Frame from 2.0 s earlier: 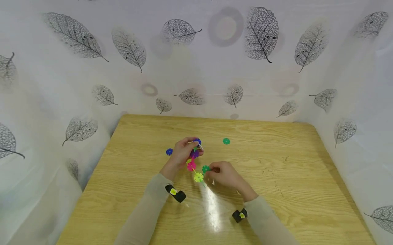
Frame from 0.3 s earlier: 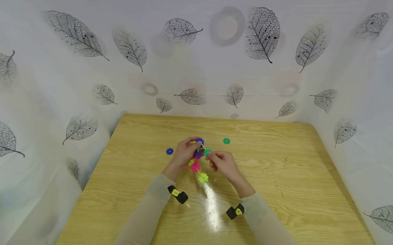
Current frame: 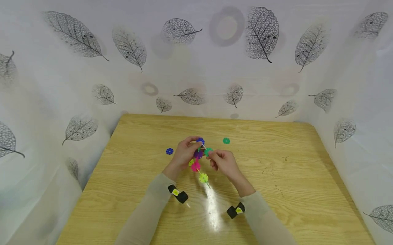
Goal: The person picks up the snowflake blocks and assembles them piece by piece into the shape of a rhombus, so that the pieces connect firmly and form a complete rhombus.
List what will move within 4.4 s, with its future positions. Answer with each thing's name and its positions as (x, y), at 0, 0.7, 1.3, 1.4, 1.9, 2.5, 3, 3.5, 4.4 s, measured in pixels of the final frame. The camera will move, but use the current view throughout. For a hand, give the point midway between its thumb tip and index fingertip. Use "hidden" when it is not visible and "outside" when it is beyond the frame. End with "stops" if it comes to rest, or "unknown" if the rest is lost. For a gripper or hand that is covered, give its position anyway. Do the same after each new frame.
green snowflake block: (208, 152) (210, 151) (209, 149) (209, 149) (207, 149) (205, 148) stops
yellow snowflake block: (239, 190) (239, 190) (239, 190) (239, 190) (239, 190) (239, 190) (239, 188) (240, 186) (231, 171)
right hand: (208, 156) (209, 155) (209, 154) (209, 155) (212, 157) (229, 173) (239, 185) (240, 187) (231, 173)

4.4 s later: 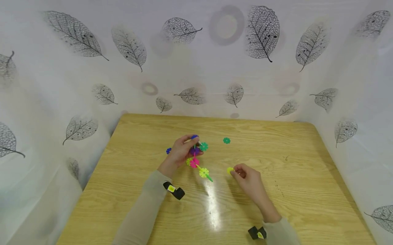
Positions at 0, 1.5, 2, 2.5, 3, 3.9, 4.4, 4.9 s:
multicolored snowflake block assembly: (196, 157) (200, 158) (200, 159) (200, 159) (201, 158) (207, 160) (201, 156) (202, 156)
green snowflake block: (204, 146) (208, 149) (208, 149) (208, 150) (209, 149) (214, 152) (208, 147) (209, 147)
yellow snowflake block: (231, 171) (214, 154) stops
left hand: (198, 138) (203, 139) (203, 139) (204, 140) (205, 140) (210, 140) (204, 136) (205, 136)
right hand: (232, 173) (216, 158) stops

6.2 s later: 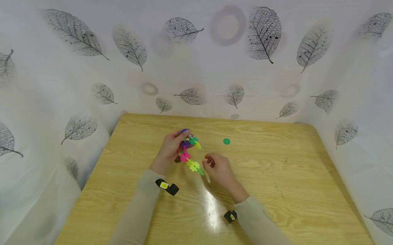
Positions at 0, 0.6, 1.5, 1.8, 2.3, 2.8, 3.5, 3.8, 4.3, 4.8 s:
yellow snowflake block: (190, 162) (191, 162) (193, 162) (196, 160) (201, 155) (201, 154) (202, 153) stops
right hand: (204, 161) (194, 162) (196, 163) (196, 161) (201, 159) (202, 157) stops

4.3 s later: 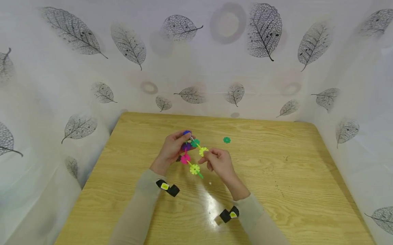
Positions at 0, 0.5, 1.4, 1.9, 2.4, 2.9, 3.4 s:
multicolored snowflake block assembly: (190, 152) (190, 152) (187, 152) (182, 150) stops
green snowflake block: (195, 143) (195, 142) (190, 144) (184, 141) stops
yellow snowflake block: (199, 147) (200, 146) (195, 146) (188, 142) stops
yellow snowflake block: (204, 152) (204, 151) (199, 150) (193, 146) stops
left hand: (191, 133) (192, 133) (193, 139) (185, 135) (185, 134) stops
right hand: (203, 157) (204, 156) (202, 153) (190, 160) (181, 158) (178, 157) (177, 159)

